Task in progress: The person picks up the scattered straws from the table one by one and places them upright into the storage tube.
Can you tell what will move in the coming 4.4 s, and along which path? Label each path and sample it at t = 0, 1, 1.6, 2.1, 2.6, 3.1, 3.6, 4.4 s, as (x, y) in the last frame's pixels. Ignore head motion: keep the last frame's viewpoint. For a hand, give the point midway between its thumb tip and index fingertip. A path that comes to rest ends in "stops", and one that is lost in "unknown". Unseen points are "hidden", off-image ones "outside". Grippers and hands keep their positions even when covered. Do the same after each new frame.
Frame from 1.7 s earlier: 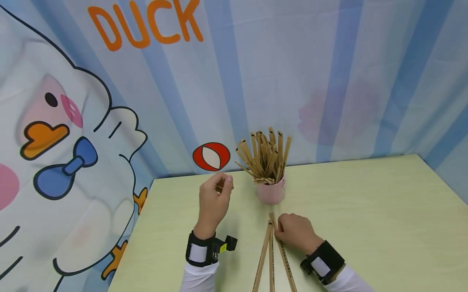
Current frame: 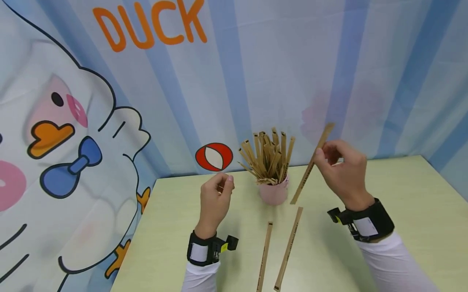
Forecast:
brown paper-wrapped straw: (312, 164) (286, 165) (284, 169) hidden hidden hidden hidden hidden
brown paper-wrapped straw: (265, 258) (265, 258) (265, 258) (265, 258) (265, 258) (266, 256) (267, 254) (253, 203)
left hand: (233, 179) (233, 178) (233, 178) (240, 181) (266, 217) (265, 235) (264, 231) (238, 182)
right hand: (315, 150) (286, 161) (282, 165) (294, 177) (297, 182) stops

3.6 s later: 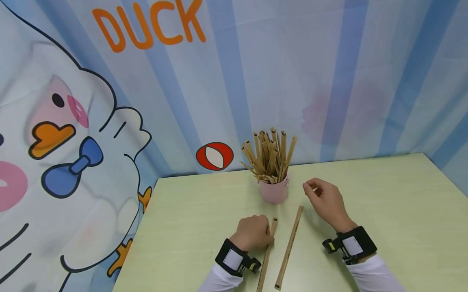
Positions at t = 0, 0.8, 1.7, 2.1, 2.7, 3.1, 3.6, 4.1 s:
brown paper-wrapped straw: (267, 255) (251, 204) (255, 157) (259, 165) (261, 165) hidden hidden hidden
left hand: (265, 232) (238, 183) (251, 147) (261, 159) (261, 164) (246, 156) (231, 176) (230, 178)
right hand: (298, 183) (297, 184) (296, 184) (295, 186) (293, 188) (291, 194) (295, 212) (293, 216)

